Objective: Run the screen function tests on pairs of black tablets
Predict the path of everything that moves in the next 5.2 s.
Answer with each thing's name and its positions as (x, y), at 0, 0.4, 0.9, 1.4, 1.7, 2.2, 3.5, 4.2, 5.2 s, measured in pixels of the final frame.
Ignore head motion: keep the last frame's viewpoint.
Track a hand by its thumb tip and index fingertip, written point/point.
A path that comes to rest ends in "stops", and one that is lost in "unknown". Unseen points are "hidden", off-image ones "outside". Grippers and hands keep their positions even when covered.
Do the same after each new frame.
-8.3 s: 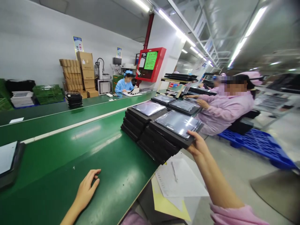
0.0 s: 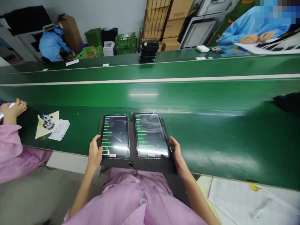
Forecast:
left hand: (101, 145)/(100, 135) (104, 151)/(102, 138) (105, 146)/(102, 133) (108, 145)/(102, 133) (111, 138)/(105, 129) (131, 132)/(129, 121) (124, 116)/(121, 117) (124, 119)/(120, 118) (129, 124)/(123, 116)
right hand: (174, 146)/(170, 133) (147, 151)/(147, 140) (169, 149)/(171, 136) (168, 147)/(166, 133) (151, 142)/(149, 135) (154, 115)/(152, 115) (154, 111)/(151, 112) (152, 114)/(151, 113) (162, 125)/(162, 124)

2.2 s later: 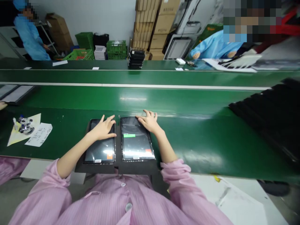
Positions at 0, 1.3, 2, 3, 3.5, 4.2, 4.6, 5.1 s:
left hand: (117, 135)/(116, 124) (111, 119)/(109, 120) (111, 121)/(108, 121) (116, 127)/(111, 119) (117, 125)/(112, 117) (114, 125)/(112, 118) (107, 136)/(109, 118) (107, 131)/(107, 116)
right hand: (139, 118)/(137, 117) (139, 114)/(137, 115) (137, 117)/(137, 116) (146, 127)/(147, 126) (147, 127)/(148, 126) (147, 127)/(147, 124) (144, 129)/(146, 124) (139, 133)/(146, 124)

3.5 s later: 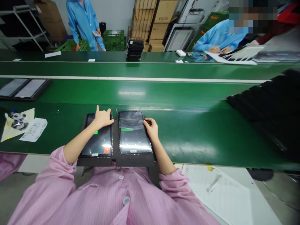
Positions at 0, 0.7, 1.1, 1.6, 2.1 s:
left hand: (114, 119)/(109, 112) (111, 119)/(108, 112) (104, 130)/(106, 112) (104, 125)/(104, 110) (86, 127)/(84, 114)
right hand: (144, 121)/(145, 120) (145, 121)/(144, 118) (141, 123)/(144, 117) (137, 127)/(144, 117) (128, 137)/(126, 128)

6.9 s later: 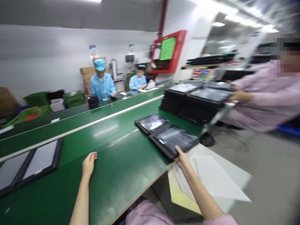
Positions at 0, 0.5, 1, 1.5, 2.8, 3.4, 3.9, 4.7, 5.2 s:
black tray holding two tablets: (163, 134) (163, 132) (156, 132) stops
black tray holding two tablets: (26, 166) (26, 166) (41, 160) (49, 153) (80, 174) (105, 195) (109, 192) (106, 190) (106, 189)
left hand: (94, 153)/(96, 154) (95, 155)/(97, 154) (51, 161)/(57, 155) (58, 155)/(64, 152) (104, 190)/(100, 189) outside/(43, 223) outside/(56, 217) outside/(60, 219) outside/(56, 222)
right hand: (175, 143)/(174, 144) (177, 145)/(178, 151) (129, 149)/(132, 155) (119, 150)/(121, 156) (113, 156)/(108, 155) (129, 159)/(127, 158) (116, 197)/(111, 189) (128, 179)/(123, 179) (132, 171)/(128, 170)

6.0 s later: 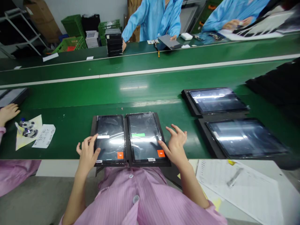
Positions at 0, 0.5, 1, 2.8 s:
left hand: (99, 148)/(96, 136) (122, 131)/(117, 124) (122, 136)/(119, 128) (119, 109)/(120, 115)
right hand: (159, 139)/(165, 127) (147, 120)/(145, 112) (145, 124)/(143, 120) (141, 114)/(149, 113)

